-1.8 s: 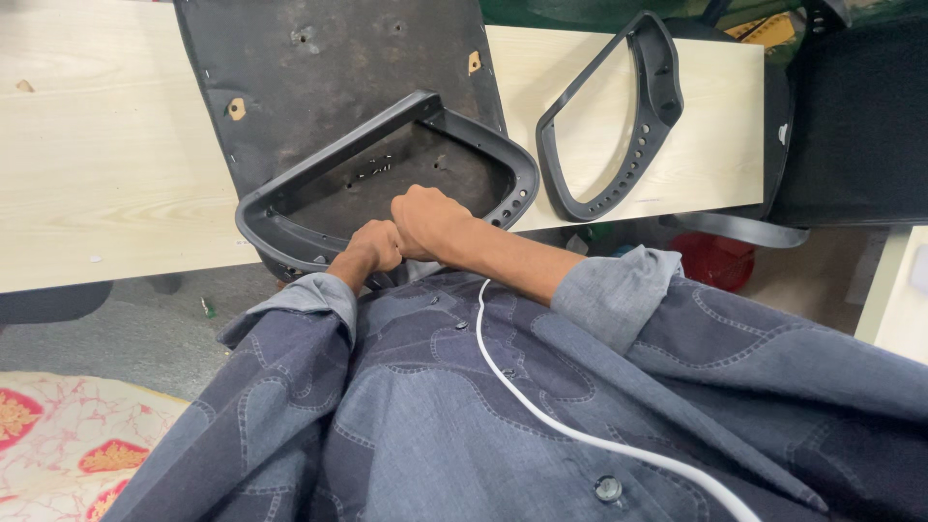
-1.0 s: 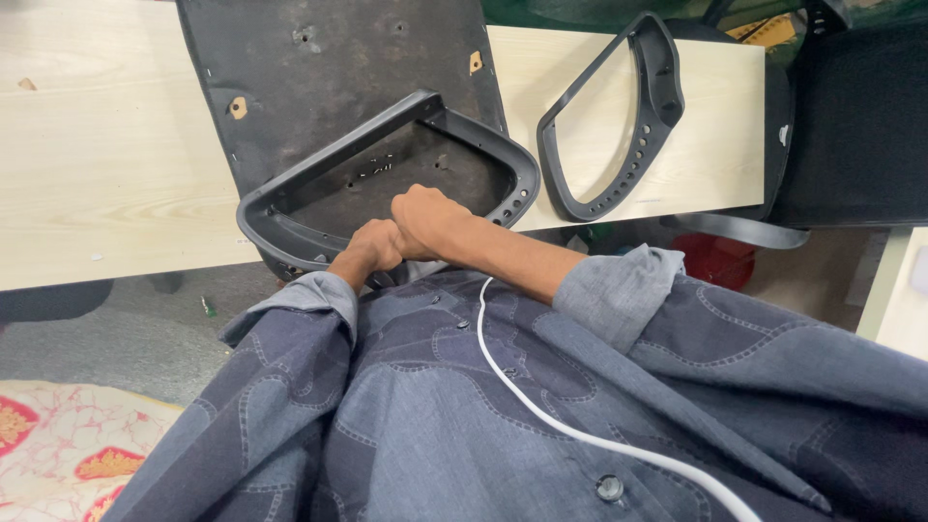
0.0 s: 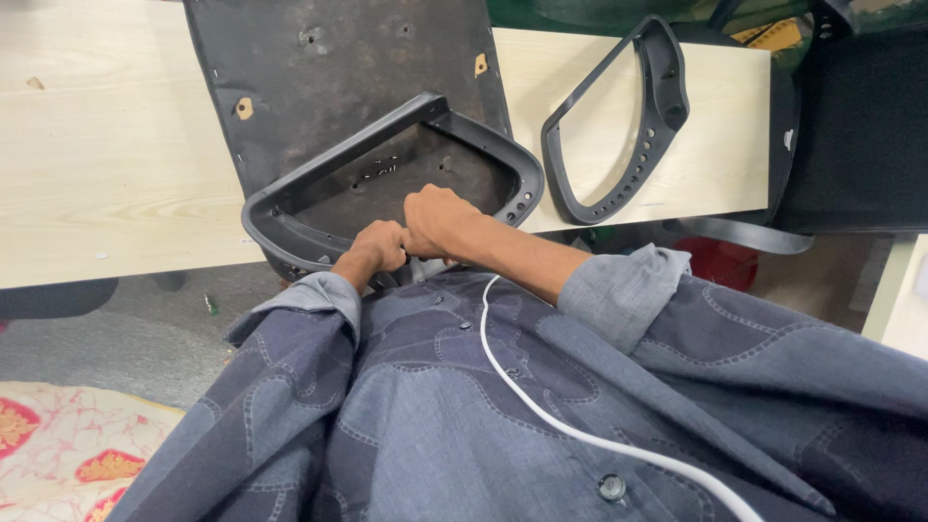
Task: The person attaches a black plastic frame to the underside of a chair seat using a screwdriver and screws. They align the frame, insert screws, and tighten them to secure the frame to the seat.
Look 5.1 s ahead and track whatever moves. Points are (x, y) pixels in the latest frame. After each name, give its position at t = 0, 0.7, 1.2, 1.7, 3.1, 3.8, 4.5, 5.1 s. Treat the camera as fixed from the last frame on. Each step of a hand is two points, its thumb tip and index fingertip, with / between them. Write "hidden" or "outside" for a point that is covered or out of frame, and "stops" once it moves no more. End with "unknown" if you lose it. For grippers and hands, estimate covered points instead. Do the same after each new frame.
black plastic armrest frame: (396, 186) (389, 187) (388, 184) (390, 181) (385, 180) (392, 167) (386, 171) (376, 174)
dark red-handled screwdriver: hidden (455, 217) (451, 234) (437, 233) (425, 253) (424, 217) (429, 232) (423, 228)
left hand: (398, 255)/(410, 246) (397, 249)/(403, 240) (393, 249)/(402, 239) (393, 248)/(404, 244) (393, 250)/(403, 245) (404, 216)/(410, 212) (383, 229)/(373, 212) (413, 239)/(416, 227)
right hand: (414, 236)/(434, 235) (457, 229)/(451, 204) (459, 245)/(453, 220) (439, 247)/(434, 223) (424, 241)/(423, 259) (434, 221)/(448, 213) (430, 233)/(434, 244) (427, 220)/(423, 232)

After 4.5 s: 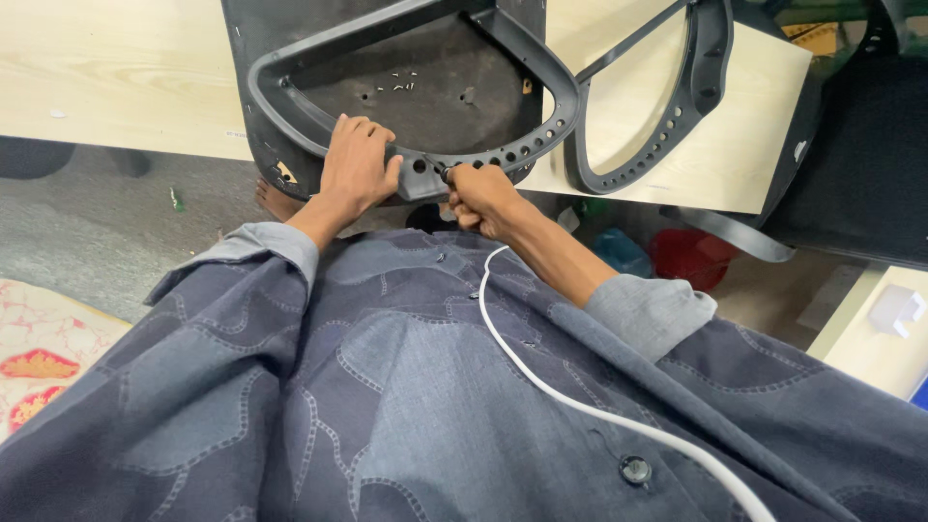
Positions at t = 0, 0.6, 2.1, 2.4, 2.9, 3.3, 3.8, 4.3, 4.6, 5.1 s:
black plastic armrest frame: (415, 94) (406, 93) stops
dark red-handled screwdriver: (448, 174) (441, 168) (447, 161) (441, 162) (429, 166) (443, 160) (433, 162) (422, 165) (432, 157) (437, 159)
left hand: (398, 160)/(391, 138) (431, 176)/(437, 163) (371, 181)/(276, 99) (373, 178)/(276, 98) stops
right hand: (449, 175)/(450, 188) (448, 161)/(441, 172) (448, 178)/(463, 154) (454, 194)/(449, 181) (435, 172)/(444, 187) (438, 148)/(436, 161) (439, 180)/(438, 169) (427, 171)/(448, 182) (431, 155)/(438, 164) (447, 165)/(447, 159)

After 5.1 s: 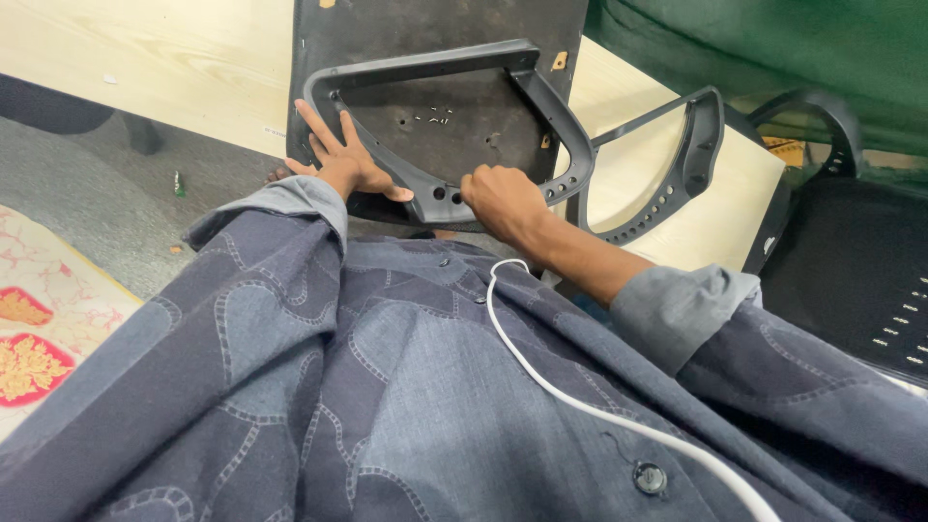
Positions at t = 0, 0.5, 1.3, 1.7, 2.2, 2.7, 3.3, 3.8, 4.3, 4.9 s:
black plastic armrest frame: (448, 132) (450, 134) (450, 132) (446, 134) (448, 133) (451, 136) (461, 135) (463, 129) stops
right hand: (481, 197)/(481, 192) (479, 203)/(480, 202) (474, 215)/(471, 204) (460, 192)/(454, 204) (472, 210)/(471, 196) (458, 207)/(463, 218) (497, 204)/(481, 186) (482, 201)/(486, 198) (475, 178)/(494, 197) (477, 193)/(476, 184)

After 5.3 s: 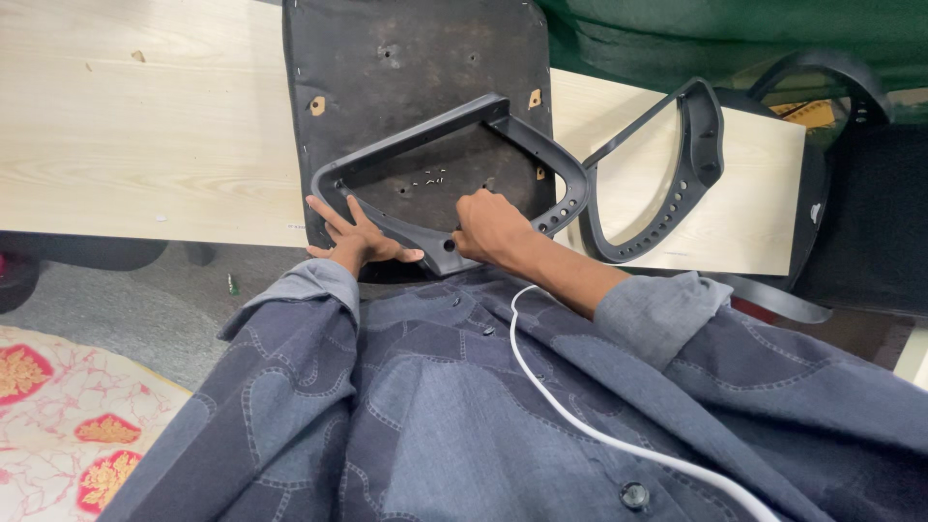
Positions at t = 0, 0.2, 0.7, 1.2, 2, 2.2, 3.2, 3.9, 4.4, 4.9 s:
right hand: (459, 236)/(474, 225) (476, 238)/(467, 233) (464, 218)/(486, 229) (480, 245)/(474, 240) (473, 231)/(478, 225) (482, 231)/(477, 228) (478, 225)/(476, 227) (458, 215)/(484, 209) (480, 234)/(476, 231) (466, 232)/(475, 221)

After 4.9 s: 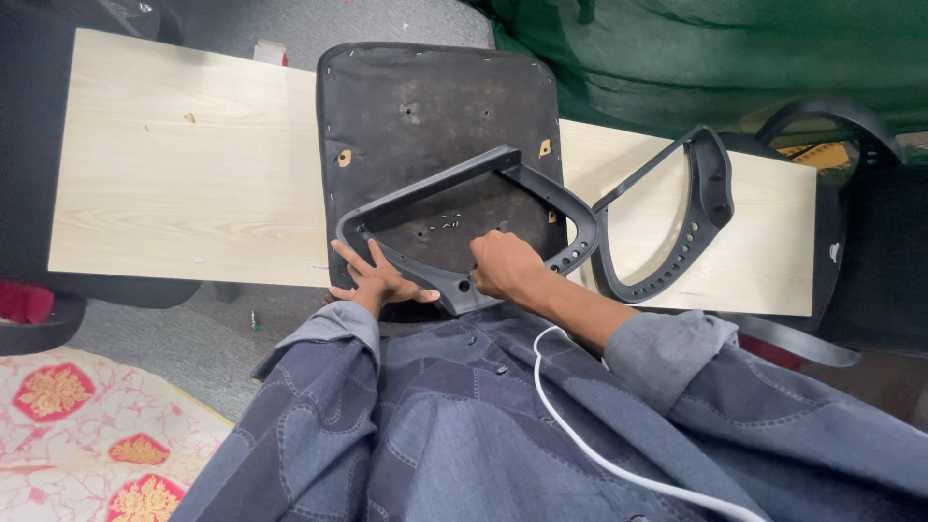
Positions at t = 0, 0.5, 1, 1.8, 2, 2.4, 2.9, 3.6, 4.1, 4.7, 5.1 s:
dark red-handled screwdriver: hidden hidden hidden hidden hidden (473, 263) (486, 257) (482, 264) (488, 259) (480, 282) (465, 296)
left hand: (438, 295)/(364, 243) (440, 295)/(366, 243) (436, 295)/(365, 243) (438, 292)/(365, 245) (437, 293)/(365, 244) (436, 293)/(365, 243) (435, 294)/(363, 244) (436, 292)/(364, 241) (423, 265)/(382, 236) (412, 273)/(377, 243) (444, 261)/(419, 252)
right hand: (478, 274)/(487, 264) (464, 276)/(478, 272) (461, 273)/(484, 264) (472, 262)/(492, 272) (472, 270)/(484, 260) (477, 271)/(482, 265) (471, 250)/(504, 269) (485, 272)/(491, 277) (492, 254)/(498, 273) (483, 272)/(489, 271) (466, 276)/(450, 282)

